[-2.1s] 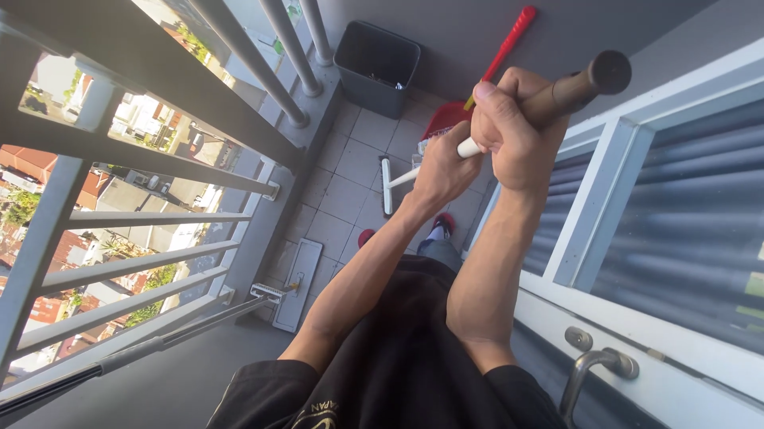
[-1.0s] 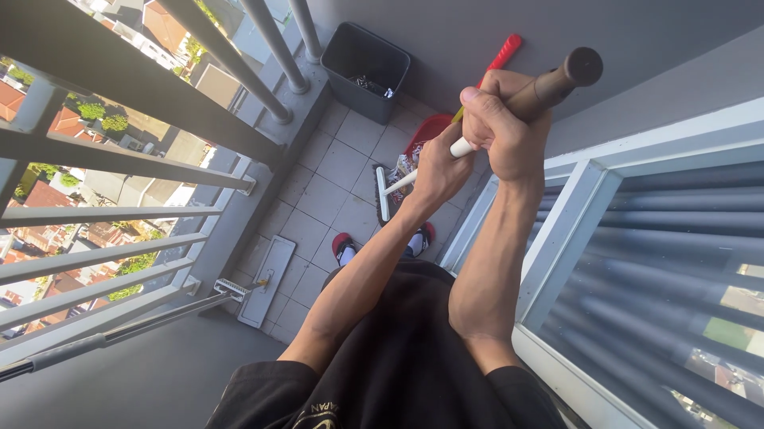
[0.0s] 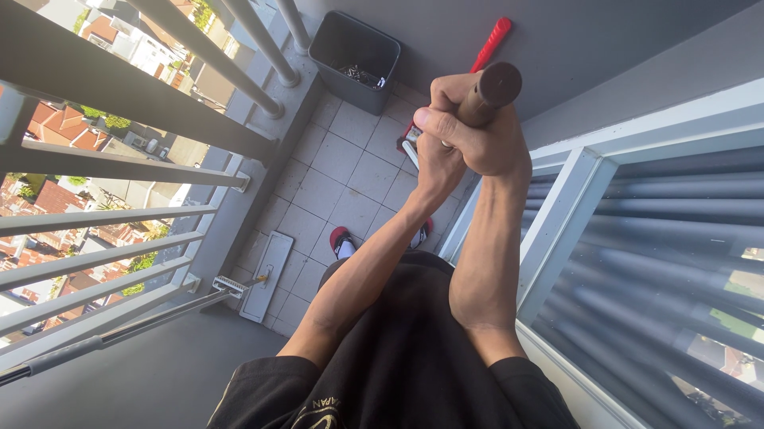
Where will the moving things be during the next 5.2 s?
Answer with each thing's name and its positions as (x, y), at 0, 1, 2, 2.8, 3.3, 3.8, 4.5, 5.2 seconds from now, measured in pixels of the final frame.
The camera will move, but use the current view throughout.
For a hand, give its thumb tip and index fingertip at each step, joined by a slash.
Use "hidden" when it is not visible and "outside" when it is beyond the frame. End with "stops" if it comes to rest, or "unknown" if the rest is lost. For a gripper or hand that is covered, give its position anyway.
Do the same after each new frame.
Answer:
white broom with brown grip: (444, 142) (446, 156) (447, 160) (462, 134) (474, 118) (478, 114) (469, 127) (452, 156)
left hand: (472, 129)/(467, 129) (478, 142)/(471, 130) (465, 149)/(454, 148) (473, 131)/(465, 125) (495, 116)/(483, 110) (502, 116)/(490, 102) (489, 117)/(486, 105) (479, 143)/(476, 127)
right hand: (424, 115)/(457, 132) (420, 153)/(449, 164) (481, 92)/(496, 118) (504, 41)/(510, 84) (504, 21)/(510, 75) (488, 32)/(506, 69) (453, 75)/(481, 105) (434, 116)/(465, 149)

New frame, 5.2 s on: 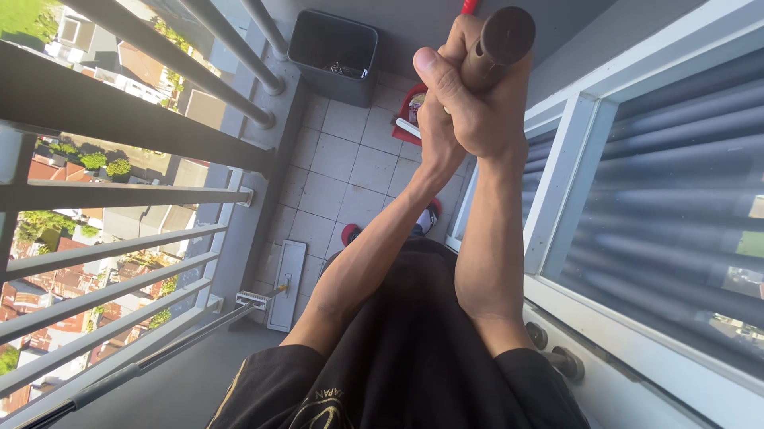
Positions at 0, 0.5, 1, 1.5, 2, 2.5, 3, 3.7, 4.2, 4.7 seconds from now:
white broom with brown grip: (448, 105) (440, 123) (451, 137) (498, 157) (540, 173) (567, 167) (592, 165) (596, 178) (597, 184) (609, 179)
left hand: (473, 91)/(467, 76) (461, 124)/(452, 109) (475, 147)/(465, 141) (530, 168)/(523, 164) (580, 181)/(575, 176) (621, 177)/(603, 164) (646, 174)/(633, 166) (641, 189)/(670, 168) (644, 197)/(678, 176) (639, 195)/(678, 170)
right hand: (423, 54)/(460, 84) (407, 90)/(437, 120) (442, 110)/(457, 132) (576, 104)/(573, 138) (688, 114)/(667, 146) (750, 100)/(712, 132) (747, 126)/(757, 131) (716, 155)/(741, 154) (723, 167)/(742, 170) (726, 166)/(734, 171)

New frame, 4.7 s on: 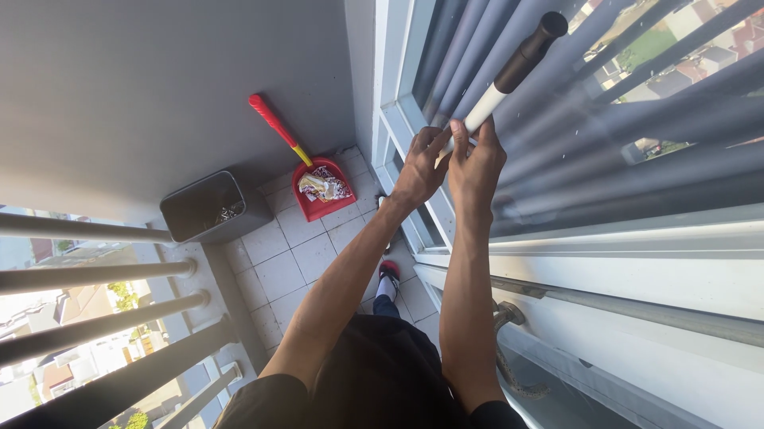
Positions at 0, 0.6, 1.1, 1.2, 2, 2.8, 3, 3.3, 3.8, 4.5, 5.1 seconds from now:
white broom with brown grip: (451, 143) (460, 137) (408, 191) stops
left hand: (450, 160)/(452, 129) (460, 152)/(451, 119) (453, 160)/(443, 127) (446, 164)/(439, 132) (292, 242)/(276, 213) (226, 197)/(204, 175) (220, 167)/(198, 148) (228, 131)/(209, 116) (239, 114)/(224, 101) (258, 105)/(247, 96) (251, 119)/(238, 99)
right hand: (454, 121)/(466, 115) (469, 122)/(477, 122) (455, 147)/(478, 152) (448, 156)/(471, 156) (312, 229)/(323, 188) (261, 179)/(263, 145) (255, 149)/(256, 115) (249, 123)/(249, 94) (256, 112)/(257, 86) (258, 110)/(260, 92) (246, 109)/(246, 97)

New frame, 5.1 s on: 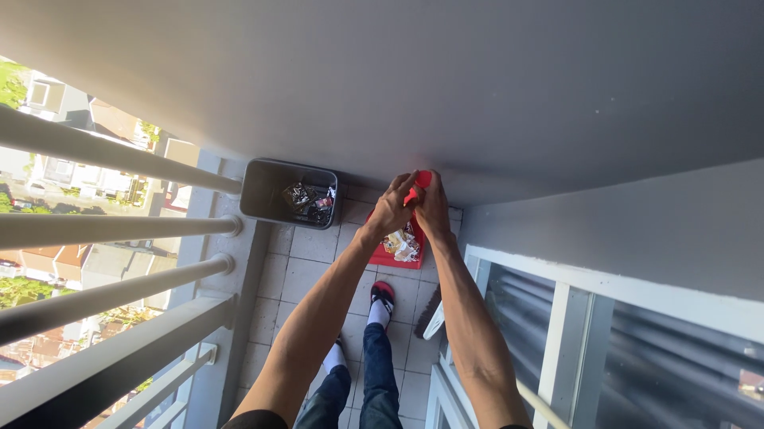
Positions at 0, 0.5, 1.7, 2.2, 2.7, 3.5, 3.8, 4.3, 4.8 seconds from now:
red long-handled dustpan: (399, 236) (385, 258) (358, 302) (352, 308) (344, 306) (287, 290) (259, 276) (256, 234) (252, 215)
bunch of crumpled plastic wrappers: (401, 243) (383, 267) (342, 339) (345, 358) (333, 368) (255, 363) (228, 355) (201, 275) (195, 257)
left hand: (413, 201)/(415, 169) (387, 227)/(389, 198) (266, 410)/(250, 389) outside outside outside outside (108, 409)/(140, 378) (137, 365)/(163, 340)
right hand: (415, 185)/(425, 171) (395, 222)/(400, 199) (235, 421)/(250, 394) outside outside outside outside outside outside

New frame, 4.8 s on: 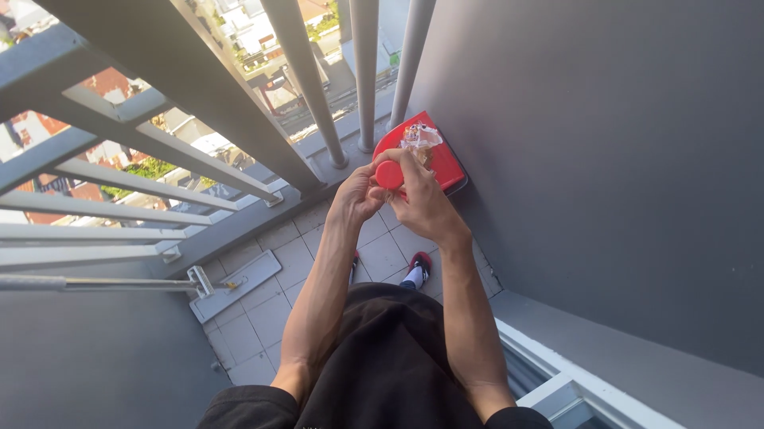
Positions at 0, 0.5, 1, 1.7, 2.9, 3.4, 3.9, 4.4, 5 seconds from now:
red long-handled dustpan: (412, 153) (429, 149) (429, 137) (417, 138) (435, 133) (438, 134) (440, 135) (440, 128) (438, 127)
bunch of crumpled plastic wrappers: (418, 141) (423, 143) (418, 134) (410, 136) (445, 150) (453, 161) (449, 173) stops
left hand: (378, 157)/(391, 160) (412, 164)/(418, 165) (410, 165)/(416, 166) (418, 175)/(422, 175) (449, 184)/(450, 185) (454, 182)/(452, 182) (461, 187)/(460, 185) (466, 188)/(464, 181) (468, 187)/(464, 180)
right hand: (375, 189)/(380, 161) (438, 161)/(427, 165) (436, 160)/(424, 164) (433, 177)/(418, 177) (478, 202)/(462, 186) (480, 196)/(467, 184) stops

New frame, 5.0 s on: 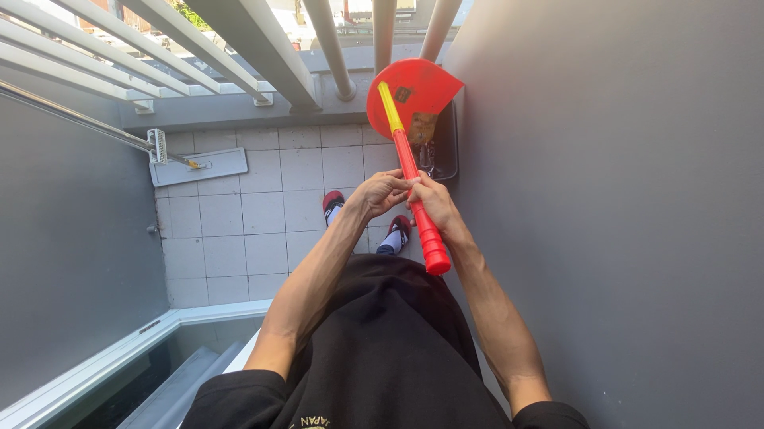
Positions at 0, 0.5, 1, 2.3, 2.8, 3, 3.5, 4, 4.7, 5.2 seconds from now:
white broom with brown grip: hidden hidden hidden (330, 403) (330, 403) (330, 403) (330, 403) (330, 403) (330, 403) (329, 422)
red long-handled dustpan: (408, 100) (406, 98) (391, 88) (377, 152) (370, 223) (376, 247) (387, 269) (377, 272) (345, 315) (325, 346)
left hand: (413, 180)/(417, 171) (411, 171)/(415, 167) (384, 137)/(391, 138) (384, 136)/(391, 153) (418, 207)/(422, 208) (418, 246)/(447, 239) (415, 278)/(449, 274) (396, 291)/(424, 294) (349, 341)/(371, 350) (332, 375)/(353, 384)
right hand: (413, 195)/(404, 183) (411, 188)/(402, 177) (379, 147)/(371, 136) (350, 164)/(373, 139) (403, 221)/(431, 221) (417, 243)/(446, 245) (417, 269)/(440, 276) (394, 289)/(417, 298) (335, 375)/(348, 393) outside

